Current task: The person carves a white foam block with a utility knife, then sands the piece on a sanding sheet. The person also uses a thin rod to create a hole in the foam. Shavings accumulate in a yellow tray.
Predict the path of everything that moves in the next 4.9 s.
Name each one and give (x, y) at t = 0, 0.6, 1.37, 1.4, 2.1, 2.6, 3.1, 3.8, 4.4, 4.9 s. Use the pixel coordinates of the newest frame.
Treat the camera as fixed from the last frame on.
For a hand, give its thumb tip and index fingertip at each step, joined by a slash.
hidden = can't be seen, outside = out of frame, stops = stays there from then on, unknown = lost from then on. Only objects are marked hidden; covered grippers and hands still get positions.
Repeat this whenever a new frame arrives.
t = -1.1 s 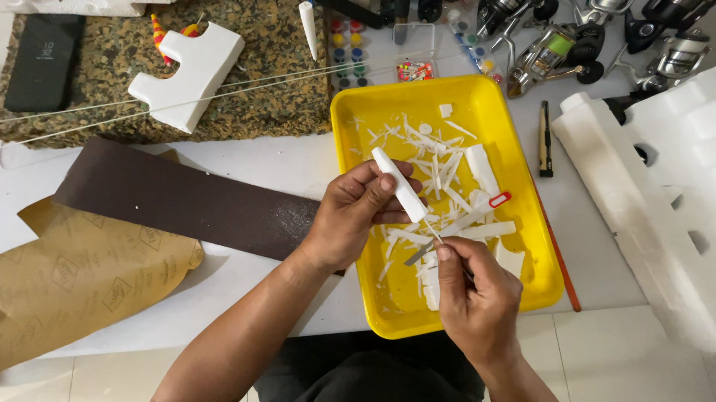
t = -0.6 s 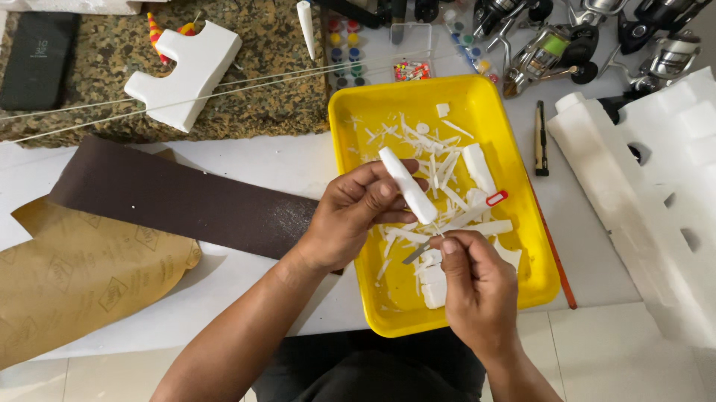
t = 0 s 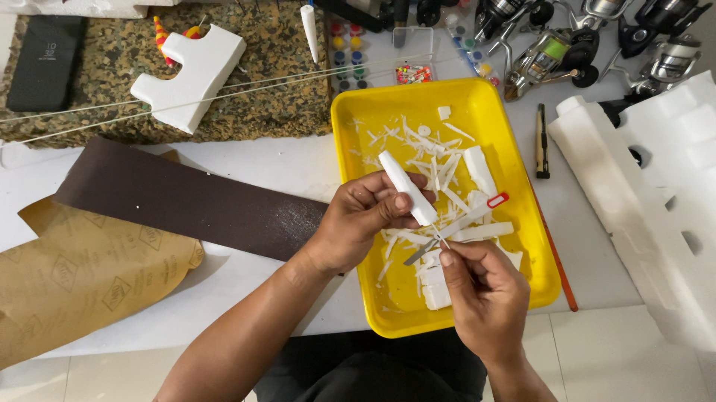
tapered white foam piece: (407, 189) (395, 179) (403, 186) (404, 187) (408, 187) (412, 191) (412, 192) (417, 198) (421, 211) (424, 216)
left hand: (406, 201)/(421, 182) (395, 192)/(406, 179) (405, 202)/(419, 186) (406, 203)/(419, 186) (411, 203)/(419, 167) (415, 210)/(424, 176) (415, 209)/(418, 169) (411, 203)/(415, 157) (409, 207)/(420, 182) (411, 212)/(423, 184)
right hand: (446, 259)/(445, 251) (450, 268)/(457, 262) (459, 262)/(450, 253) (459, 261)/(449, 252) (447, 259)/(453, 249) (451, 252)/(445, 247) (452, 258)/(459, 252) (457, 252)/(448, 247) (454, 263)/(454, 253) (455, 259)/(451, 253)

